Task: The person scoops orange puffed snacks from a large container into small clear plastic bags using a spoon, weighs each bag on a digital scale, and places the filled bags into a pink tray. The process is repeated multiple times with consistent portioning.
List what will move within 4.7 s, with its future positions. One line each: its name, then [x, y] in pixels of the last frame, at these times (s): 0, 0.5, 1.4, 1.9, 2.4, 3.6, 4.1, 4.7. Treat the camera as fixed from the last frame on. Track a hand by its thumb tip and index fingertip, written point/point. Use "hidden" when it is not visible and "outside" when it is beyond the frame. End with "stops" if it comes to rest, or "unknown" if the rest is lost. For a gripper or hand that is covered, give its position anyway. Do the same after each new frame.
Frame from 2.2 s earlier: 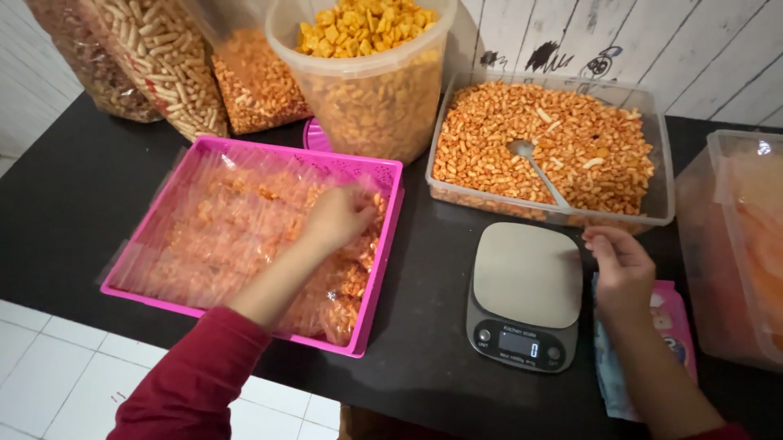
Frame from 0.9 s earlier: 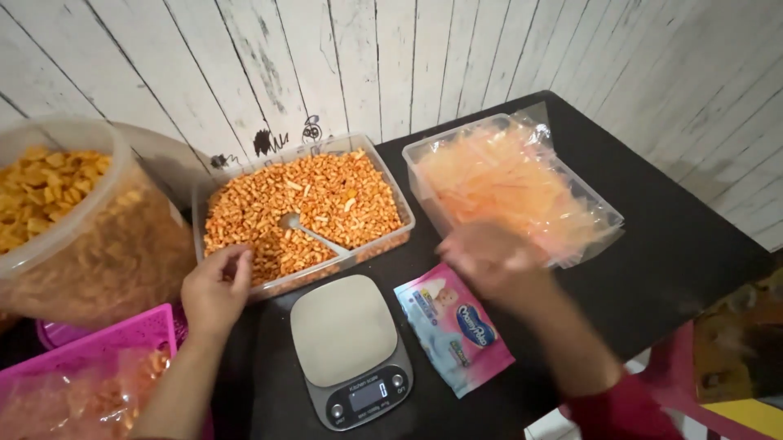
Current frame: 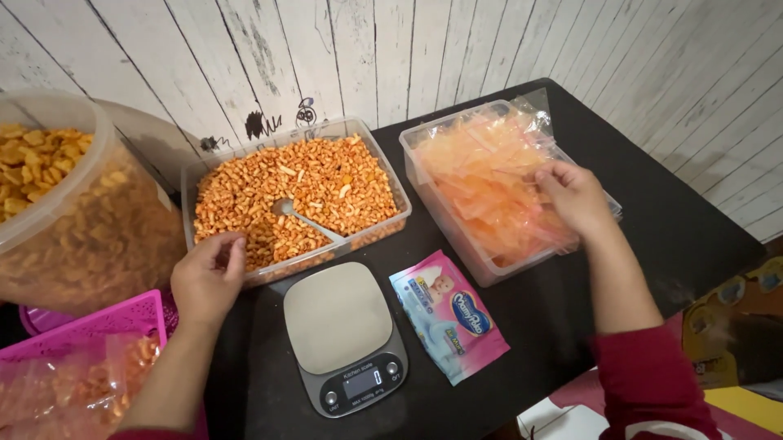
small clear zip bag: hidden [556, 164] [275, 200] [256, 202] [262, 200] [265, 200] [255, 202] [257, 205]
left hand: [241, 241]/[241, 236] [242, 241]/[242, 237] [260, 191]/[264, 184] [270, 206]/[255, 213] [259, 202]/[260, 197] [261, 202]/[264, 195] [260, 203]/[246, 208] [275, 215]/[240, 179]
right hand: [539, 172]/[529, 175] [569, 152]/[566, 151] [297, 212]/[298, 204] [261, 187]/[253, 175] [272, 207]/[250, 180] [268, 193]/[260, 190] [268, 189]/[254, 192] [274, 195]/[253, 191]

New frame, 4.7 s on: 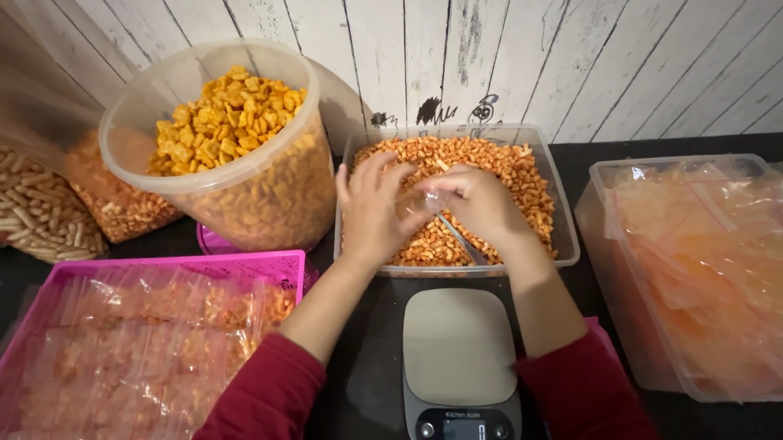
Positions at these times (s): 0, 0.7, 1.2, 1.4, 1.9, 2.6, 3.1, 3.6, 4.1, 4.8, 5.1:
metal spoon: [458, 235] [448, 225] [466, 169] [512, 160] [447, 191] [410, 210] [458, 176] [444, 190] [470, 160] [432, 197] [450, 189]
small clear zip bag: [418, 203] [382, 190] [375, 187] [375, 188] [375, 188] [378, 190] [378, 190] [378, 190] [391, 194] [385, 193] [383, 191]
left hand: [429, 216]/[413, 172] [410, 192]/[393, 167] [405, 185]/[385, 163] [405, 185]/[386, 163] [404, 186]/[385, 165] [407, 187]/[388, 164] [407, 187]/[389, 166] [407, 187]/[387, 166] [416, 201]/[394, 172] [417, 192]/[393, 164] [414, 190]/[391, 164]
right hand: [440, 199]/[422, 188] [451, 246]/[454, 236] [473, 159]/[472, 162] [531, 134]/[516, 154] [452, 160]/[450, 181] [419, 187]/[414, 195] [468, 152]/[462, 167] [464, 168]/[450, 181] [514, 132]/[491, 146] [441, 173]/[435, 192] [473, 165]/[458, 179]

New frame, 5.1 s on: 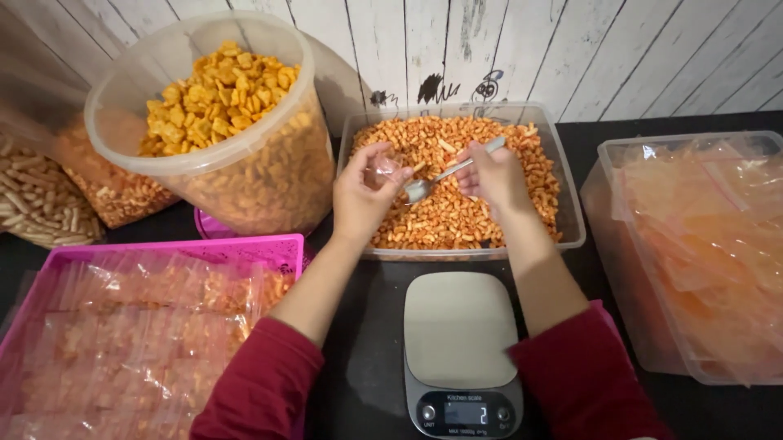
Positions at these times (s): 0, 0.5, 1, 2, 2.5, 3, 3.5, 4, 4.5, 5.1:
metal spoon: [451, 170] [474, 137] [461, 156] [471, 142] [471, 151] [427, 184] [468, 150] [436, 155] [473, 134] [428, 180]
small clear zip bag: [382, 172] [395, 181] [389, 179] [397, 184] [379, 173] [380, 175] [376, 173] [396, 183] [380, 193] [367, 172]
left hand: [414, 171]/[390, 144] [429, 188]/[406, 157] [424, 181]/[401, 151] [429, 190]/[407, 159] [412, 172]/[389, 147] [412, 170]/[391, 146] [406, 167]/[382, 144] [428, 190]/[405, 152] [381, 152]/[387, 144] [398, 161]/[375, 139]
right hand: [476, 145]/[460, 159] [522, 101]/[498, 123] [485, 126]/[473, 142] [511, 108]/[491, 127] [516, 114]/[494, 126] [441, 157]/[431, 172] [499, 123]/[482, 139] [450, 135]/[444, 145] [505, 107]/[489, 118] [445, 153]/[434, 166]

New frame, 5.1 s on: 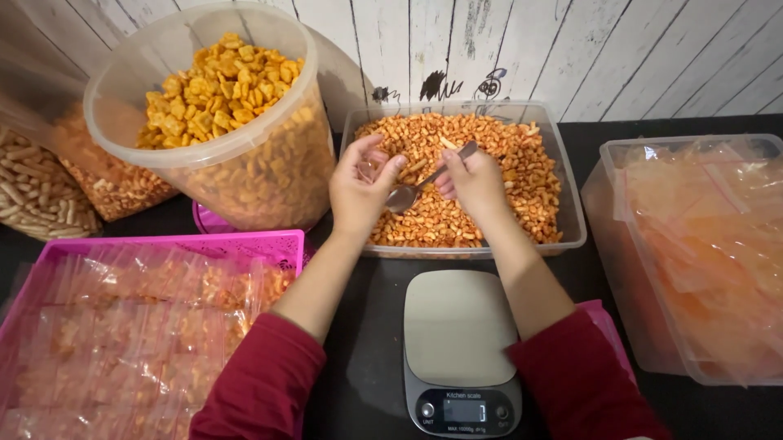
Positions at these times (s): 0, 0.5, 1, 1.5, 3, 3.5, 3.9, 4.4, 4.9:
metal spoon: [431, 178] [425, 187] [465, 155] [461, 143] [489, 215] stops
small clear zip bag: [371, 169] [371, 168] [372, 168] [394, 179] [467, 337] [467, 331] [467, 331] [465, 339] [462, 352]
left hand: [402, 158]/[379, 135] [402, 159]/[379, 137] [401, 159]/[376, 137] [427, 183]/[401, 145] [449, 300]/[447, 297] [434, 266]/[432, 257] [438, 271]/[438, 259] [474, 320]/[465, 306] [470, 329]/[452, 302]
right hand: [449, 151]/[437, 164] [443, 160]/[432, 172] [488, 131]/[476, 145] [490, 115]/[476, 132] [485, 301]/[482, 296] [541, 282]/[537, 276] [542, 281]/[538, 275] [544, 283]/[539, 277] [550, 276]/[546, 269]

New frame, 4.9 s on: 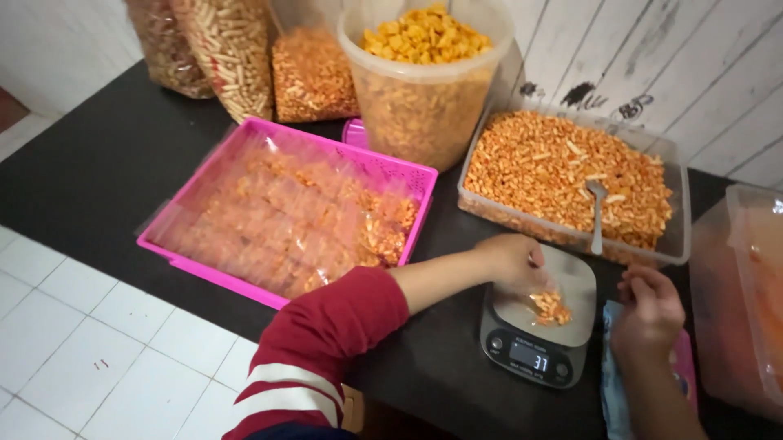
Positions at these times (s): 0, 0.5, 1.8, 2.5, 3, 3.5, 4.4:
small clear zip bag: [544, 302] [494, 254] [240, 119] [198, 153] [159, 219] [153, 212] hidden
left hand: [558, 286]/[539, 268] [501, 237]/[500, 235] [223, 107]/[236, 105] [185, 131]/[195, 128] [152, 191]/[141, 174] [172, 231]/[182, 228] [537, 166]/[534, 166]

